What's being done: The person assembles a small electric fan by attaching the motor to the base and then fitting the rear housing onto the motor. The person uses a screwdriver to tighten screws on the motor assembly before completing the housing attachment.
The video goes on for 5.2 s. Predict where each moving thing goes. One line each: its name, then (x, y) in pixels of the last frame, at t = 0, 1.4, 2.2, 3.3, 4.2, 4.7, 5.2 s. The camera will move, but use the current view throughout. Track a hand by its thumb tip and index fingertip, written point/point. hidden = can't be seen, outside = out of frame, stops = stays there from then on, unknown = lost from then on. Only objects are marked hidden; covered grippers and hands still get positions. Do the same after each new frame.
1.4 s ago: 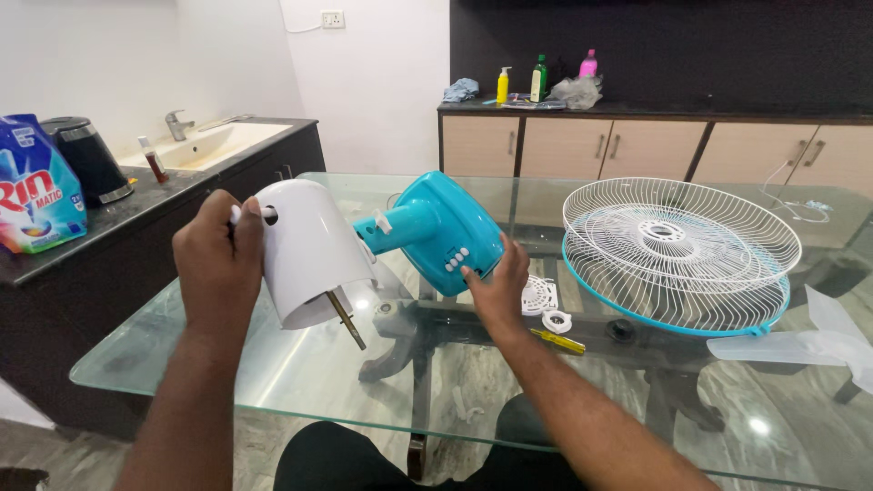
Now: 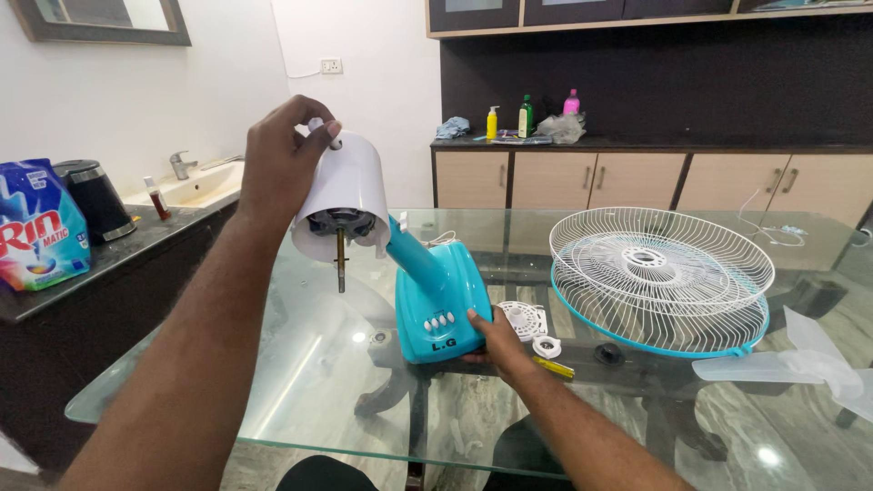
turquoise fan base with white motor head: (406, 252) (391, 280) stops
left hand: (335, 126)/(328, 121) (384, 141)/(395, 128) (374, 155)/(400, 150) (399, 222)/(362, 158) (400, 223)/(390, 173) (406, 217)/(373, 155) (405, 215)/(373, 158)
right hand: (474, 309)/(476, 311) (463, 339)/(450, 361) (456, 352)/(471, 385) (468, 367)/(480, 377) (469, 367)/(482, 379) (468, 367)/(480, 377) (474, 362)/(479, 371)

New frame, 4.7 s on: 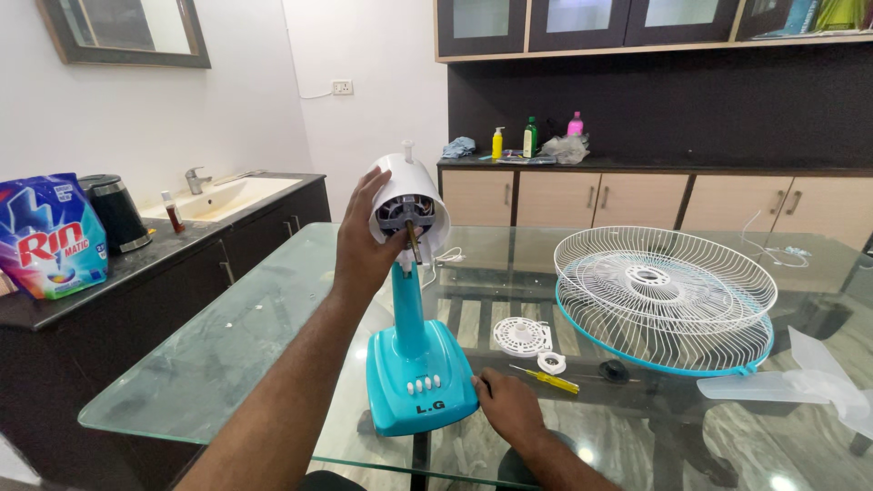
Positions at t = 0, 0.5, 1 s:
right hand: (474, 379)/(486, 389) (479, 374)/(484, 383) (517, 336)/(524, 323)

